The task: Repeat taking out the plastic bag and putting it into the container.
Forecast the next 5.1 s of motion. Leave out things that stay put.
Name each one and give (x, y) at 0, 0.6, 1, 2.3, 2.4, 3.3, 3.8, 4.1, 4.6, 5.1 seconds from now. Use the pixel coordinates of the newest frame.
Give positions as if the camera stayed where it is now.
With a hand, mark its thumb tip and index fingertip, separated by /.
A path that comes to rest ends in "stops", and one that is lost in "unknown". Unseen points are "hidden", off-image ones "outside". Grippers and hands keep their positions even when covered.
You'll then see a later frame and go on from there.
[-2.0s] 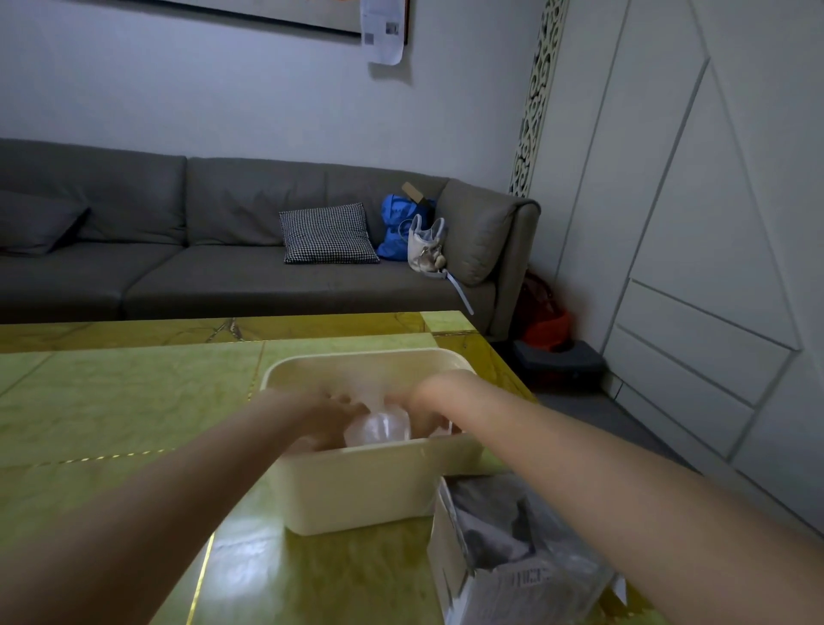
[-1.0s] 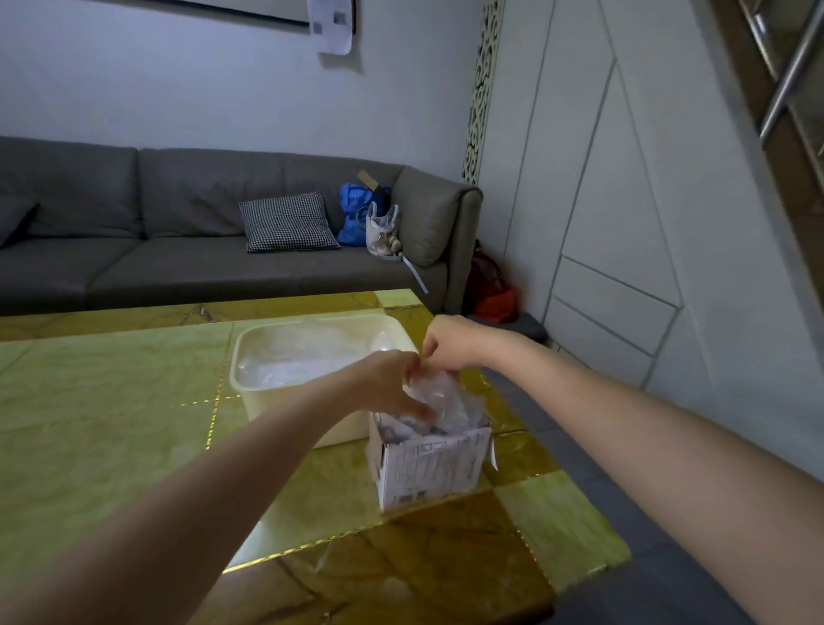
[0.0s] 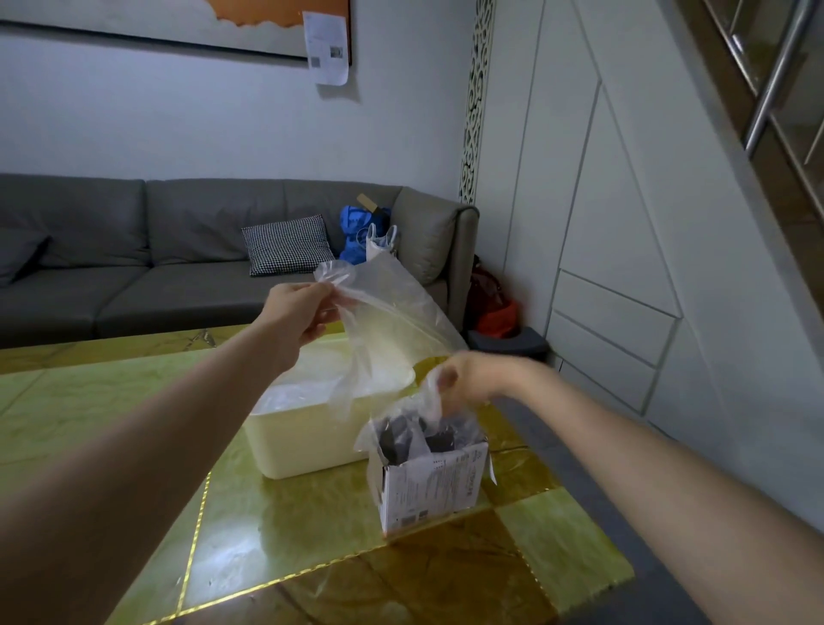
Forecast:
clear plastic bag: (384, 322) (375, 286) (361, 309) (326, 388) (324, 387) (322, 387) (321, 388) hidden hidden hidden
clear plastic bag: (418, 419) (418, 419) (418, 419) (418, 419) (418, 419) (415, 345) (335, 324) (336, 358) (341, 383) (323, 392)
left hand: (333, 292)/(346, 296) (270, 296)/(278, 299) (355, 326)/(361, 331) (292, 403)/(306, 384) (290, 404)/(305, 378) (397, 328)/(398, 337) (247, 301)/(254, 310) (339, 352)/(340, 331) (337, 392)/(334, 361) (300, 390)/(305, 383)
right hand: (427, 417)/(436, 404) (423, 241)/(420, 257) (339, 234)/(339, 243) (371, 399)/(365, 394) (370, 396)/(361, 382) (403, 282)/(450, 300) (385, 294)/(397, 314) (362, 329)/(366, 351) (374, 392)/(358, 375) (349, 391)/(332, 378)

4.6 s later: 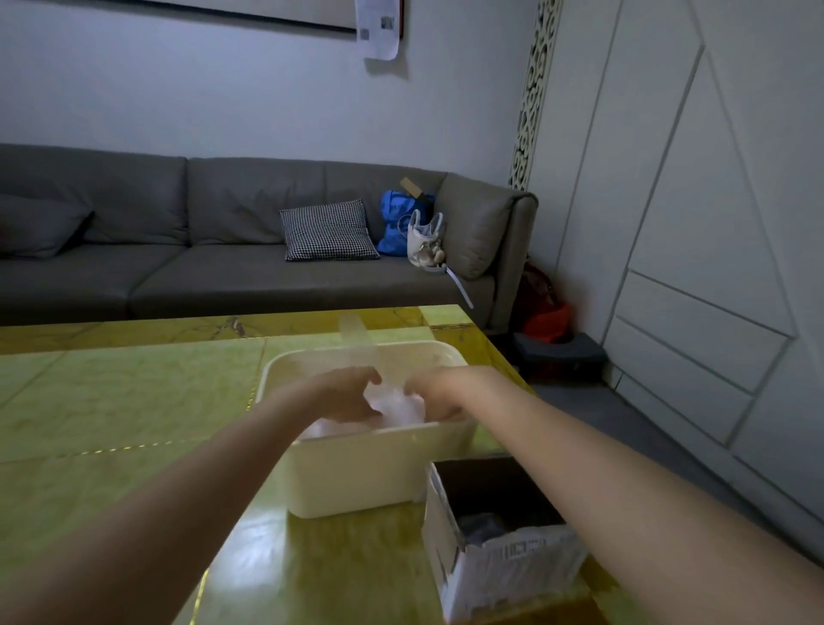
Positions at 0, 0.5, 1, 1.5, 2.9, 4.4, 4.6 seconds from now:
clear plastic bag: (390, 402) (367, 412) (370, 406) (370, 406) (370, 406) (370, 406) hidden
clear plastic bag: hidden hidden hidden (523, 515) (533, 464) (376, 308) (381, 365)
left hand: (383, 412)/(380, 370) (337, 406)/(343, 395) (477, 515)/(468, 461) (477, 534)/(470, 458) (523, 414)/(472, 350) (238, 240)/(235, 238) (370, 393)/(382, 336)
right hand: (428, 414)/(407, 389) (397, 410)/(376, 390) (507, 521)/(502, 533) (469, 440)/(464, 442) (507, 308)/(519, 340) (451, 281)/(452, 304) (427, 331)/(442, 352)

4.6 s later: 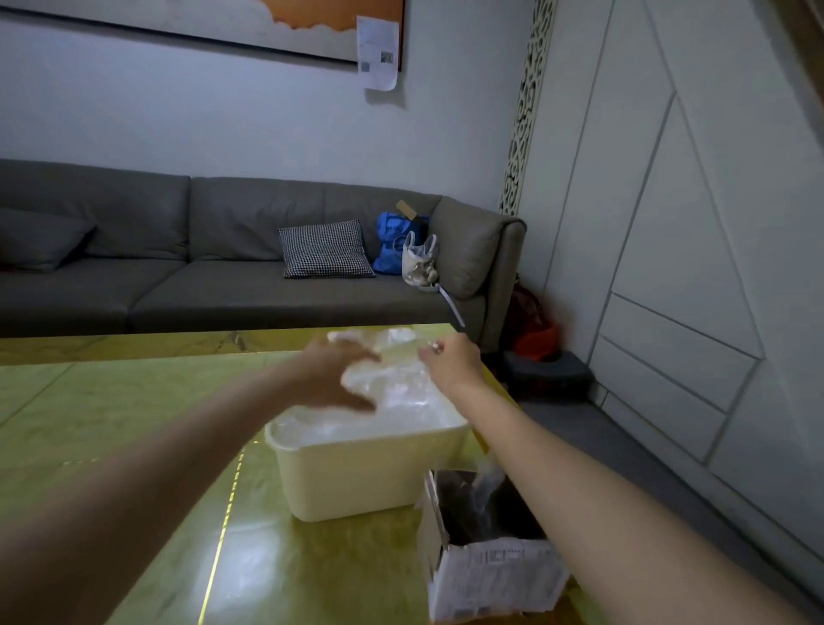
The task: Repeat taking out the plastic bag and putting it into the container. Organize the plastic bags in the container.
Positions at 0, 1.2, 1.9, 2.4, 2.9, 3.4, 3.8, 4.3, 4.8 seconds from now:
clear plastic bag: (384, 376) (379, 412) (372, 429) (372, 429) (372, 429) (372, 429) hidden hidden hidden
clear plastic bag: (483, 496) (483, 496) (485, 478) (434, 364) (382, 314) (392, 344) (383, 366) (378, 367) (385, 411)
left hand: (371, 403)/(382, 352) (358, 420)/(364, 379) (471, 477)/(473, 444) (420, 340)/(429, 337) (309, 341)/(322, 331) (386, 318)/(392, 335) (378, 337)/(388, 334) (385, 355)/(394, 315) (347, 432)/(364, 403)
right hand: (422, 348)/(435, 367) (415, 431)/(403, 398) (490, 437)/(474, 438) (474, 332)/(459, 379) (462, 286)/(454, 289) (408, 315)/(411, 270) (406, 294)/(399, 308) (408, 340)/(417, 347) (437, 380)/(418, 374)

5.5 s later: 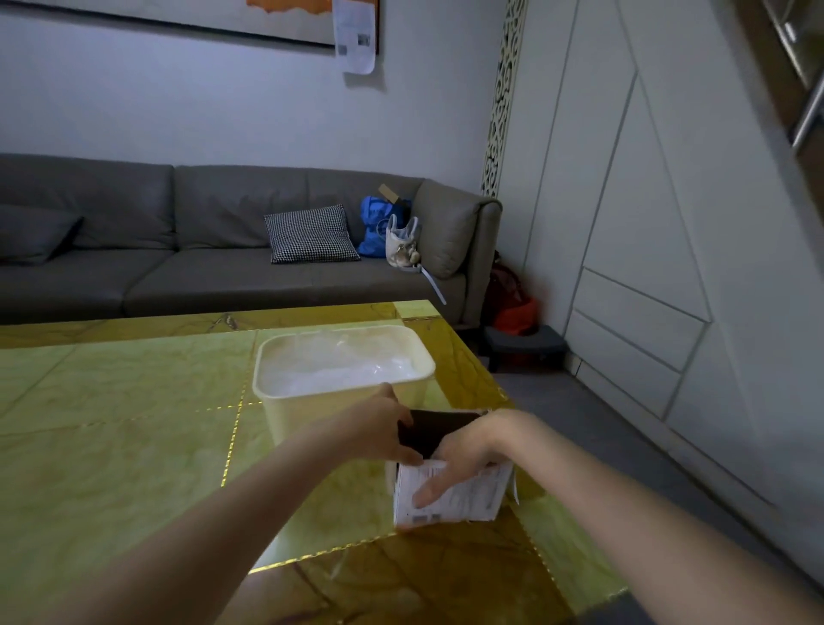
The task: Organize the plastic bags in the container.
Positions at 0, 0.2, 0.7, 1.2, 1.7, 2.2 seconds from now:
small cardboard box: (451, 474) (451, 475) (456, 472) (487, 407) (466, 411) (462, 406)
left hand: (422, 458)/(418, 420) (414, 481)/(418, 432) (426, 450)/(423, 409) (411, 386)/(416, 370) (457, 415)/(464, 396) (442, 394)/(448, 393)
right hand: (407, 497)/(433, 483) (400, 506)/(429, 485) (472, 477)/(461, 420) (481, 398)/(526, 366) (490, 382)/(498, 401) (483, 384)/(494, 388)

